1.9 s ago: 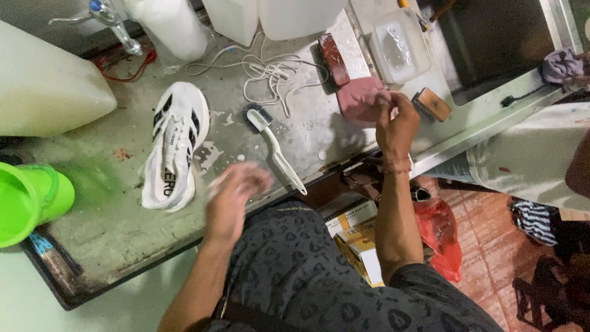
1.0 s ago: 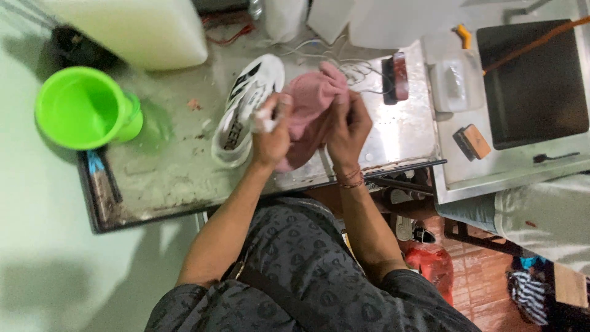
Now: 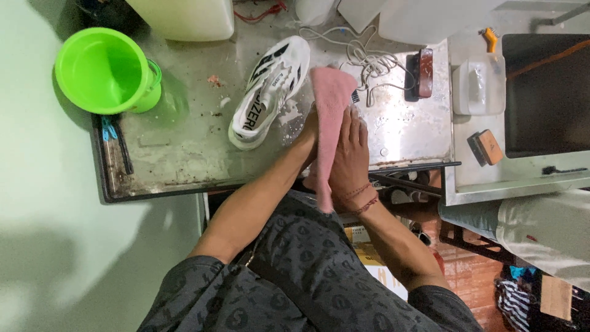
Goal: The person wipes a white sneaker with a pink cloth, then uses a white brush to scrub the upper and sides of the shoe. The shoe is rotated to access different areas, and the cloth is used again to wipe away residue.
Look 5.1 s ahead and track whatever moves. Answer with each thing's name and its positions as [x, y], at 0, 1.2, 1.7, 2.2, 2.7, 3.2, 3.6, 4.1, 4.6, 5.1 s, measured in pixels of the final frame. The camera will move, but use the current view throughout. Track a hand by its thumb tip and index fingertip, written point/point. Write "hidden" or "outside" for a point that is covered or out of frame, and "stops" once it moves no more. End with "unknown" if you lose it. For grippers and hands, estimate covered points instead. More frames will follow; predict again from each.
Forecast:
white sneaker with black stripes: [269, 92] [269, 92] [274, 78] [271, 68] [267, 61] [286, 78] [307, 68] [257, 98] [237, 113] [246, 112]
pink cloth: [330, 120] [349, 104] [360, 171] [329, 164] [369, 120] [438, 81] [258, 86] [355, 33] [276, 87] [319, 52]
left hand: [350, 75]/[355, 99] [349, 114]/[373, 108] [259, 93]/[259, 103] [274, 67]/[271, 78] [264, 66]/[275, 64] [249, 82]/[287, 63] [282, 103]/[311, 93] [288, 112]/[301, 95] [266, 142]/[277, 130] [276, 139]/[286, 132]
right hand: [326, 141]/[333, 117] [365, 103]/[360, 76] [371, 137]/[355, 133] [346, 138]/[332, 143] [383, 129]/[373, 141] [494, 86]/[468, 42] [281, 95]/[253, 72] [356, 46]/[364, 4] [300, 82]/[283, 67] [340, 73]/[319, 78]

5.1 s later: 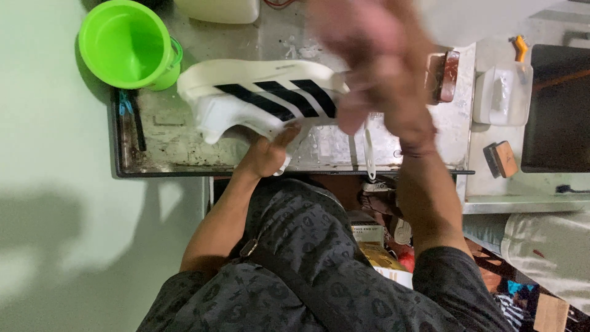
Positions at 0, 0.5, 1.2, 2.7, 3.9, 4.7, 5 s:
white sneaker with black stripes: [265, 100] [229, 98] [252, 72] [268, 66] [269, 66] [238, 69] [265, 75]
pink cloth: [355, 41] [271, 81] [258, 75] [286, 157] [315, 14] outside [346, 46]
left hand: [295, 130]/[305, 123] [275, 133]/[280, 125] [257, 116]/[240, 99] [203, 81]/[268, 49] [208, 49]/[281, 14] [184, 77]/[256, 71] [181, 70]/[255, 67]
right hand: [375, 65]/[351, 69] [295, 102]/[286, 80] [256, 99]/[243, 88] [288, 144]/[265, 136] [339, 48]/[336, 21] [313, 21]/[318, 6] [361, 47]/[360, 40]

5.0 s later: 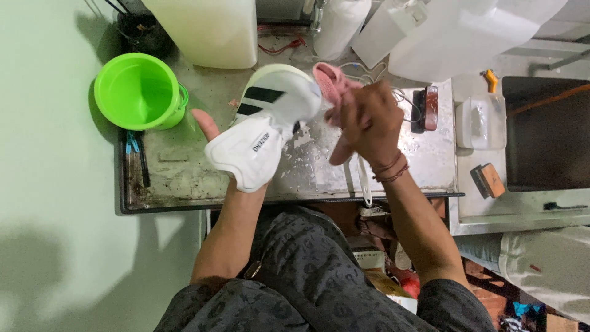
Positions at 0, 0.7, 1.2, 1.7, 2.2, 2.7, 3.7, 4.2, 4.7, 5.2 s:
white sneaker with black stripes: [267, 120] [267, 109] [269, 105] [278, 100] [267, 112] [254, 133] [244, 128] [247, 112] [245, 131] [262, 129]
pink cloth: [336, 92] [335, 113] [297, 147] [273, 137] [346, 141] [276, 79] [252, 74] [250, 169] [267, 111] [279, 153]
left hand: [191, 117]/[258, 113] [193, 100]/[252, 99] [193, 94]/[250, 94] [218, 98]/[272, 95] [213, 98]/[255, 99] [204, 114]/[246, 104] [221, 125]/[235, 107] [196, 131]/[225, 109] [215, 148]/[222, 120] [218, 137]/[231, 112]
right hand: [348, 93]/[347, 87] [348, 109]/[348, 92] [309, 143]/[297, 139] [285, 155]/[272, 146] [374, 104]/[358, 120] [291, 88]/[285, 60] [266, 94]/[254, 73] [276, 178]/[250, 173] [264, 139]/[254, 119] [288, 164]/[276, 158]

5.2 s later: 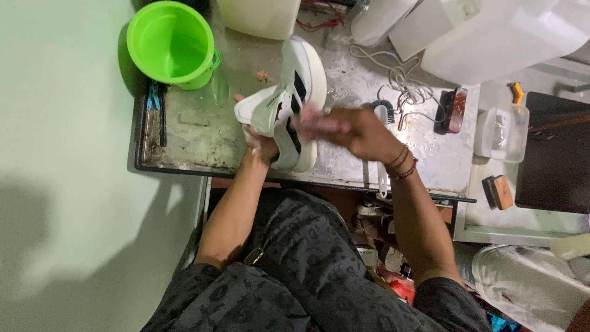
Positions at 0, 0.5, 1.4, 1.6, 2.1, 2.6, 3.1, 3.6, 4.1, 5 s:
white sneaker with black stripes: [290, 103] [289, 112] [294, 100] [292, 99] [298, 94] [296, 91] [313, 86] [319, 83] [325, 84] [325, 84]
pink cloth: [315, 124] [323, 69] [335, 78] [314, 102] [322, 168] [296, 130] [300, 135] [346, 123] [349, 67] [350, 98]
left hand: [245, 104]/[261, 81] [245, 101]/[265, 79] [246, 92]/[273, 74] [246, 90]/[274, 70] [248, 85]/[280, 67] [251, 85]/[285, 70] [262, 80]/[299, 68] [285, 76]/[304, 83] [343, 96]/[328, 60] [326, 93]/[333, 123]
right hand: [323, 136]/[310, 129] [319, 96]/[317, 73] [329, 103]/[336, 78] [308, 132]/[308, 107] [330, 185]/[330, 175] [305, 145]/[299, 131] [310, 151]/[303, 126] [359, 126]/[356, 137] [350, 70]/[349, 53] [351, 92]/[350, 90]

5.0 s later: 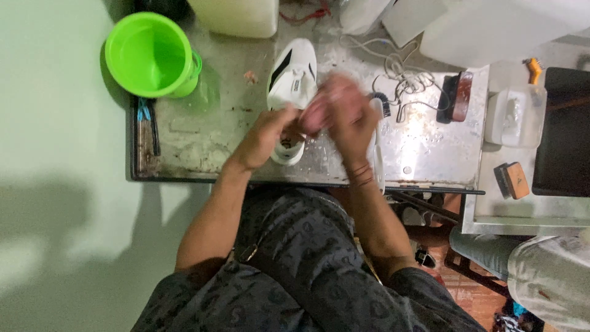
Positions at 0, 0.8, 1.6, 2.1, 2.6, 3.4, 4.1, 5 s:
white sneaker with black stripes: [291, 97] [291, 97] [291, 97] [291, 97] [293, 93] [302, 91] [294, 98] [291, 95]
pink cloth: [330, 104] [365, 105] [391, 145] [391, 103] [378, 133] [303, 132] [315, 108] [327, 115]
left hand: [299, 105]/[311, 133] [305, 121]/[319, 88] [354, 89]/[346, 104] [389, 151]/[407, 109] [315, 137]/[301, 147] [280, 110]/[304, 119] [292, 122]/[295, 140] [310, 137]/[312, 149]
right hand: [331, 98]/[330, 95] [372, 111]/[359, 112] [406, 144]/[392, 135] [399, 120]/[388, 109] [413, 111]/[403, 101] [310, 155]/[290, 145] [318, 131]/[304, 120] [323, 136]/[311, 124]

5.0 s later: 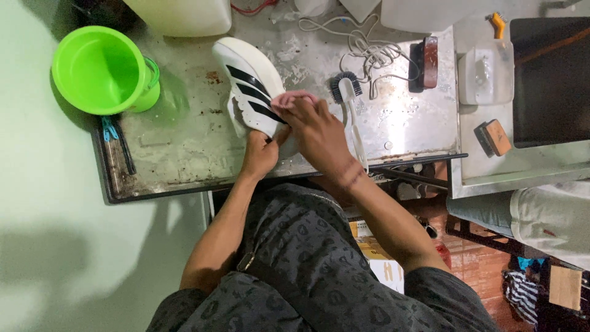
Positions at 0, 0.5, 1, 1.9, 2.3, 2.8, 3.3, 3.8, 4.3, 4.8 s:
white sneaker with black stripes: [254, 88] [251, 89] [232, 82] [268, 83] [261, 95] [258, 96] [249, 102] [209, 115] [238, 127] [245, 108]
pink cloth: [293, 101] [343, 117] [334, 124] [289, 117] [312, 120] [264, 119] [327, 123] [246, 107] [271, 120] [369, 105]
left hand: [282, 127]/[286, 139] [267, 97]/[266, 83] [212, 80]/[229, 74] [241, 84]/[260, 76] [221, 96]/[231, 89] [235, 107]/[243, 99] [212, 107]/[226, 100] [276, 137]/[267, 128] [263, 133]/[255, 142] [235, 117]/[237, 110]
right hand: [294, 123]/[280, 114] [348, 130]/[332, 111] [340, 138]/[326, 119] [287, 145]/[278, 141] [324, 118]/[340, 89] [260, 145]/[252, 133] [329, 125]/[322, 93] [246, 120]/[242, 109] [268, 149]/[279, 128] [377, 114]/[386, 82]

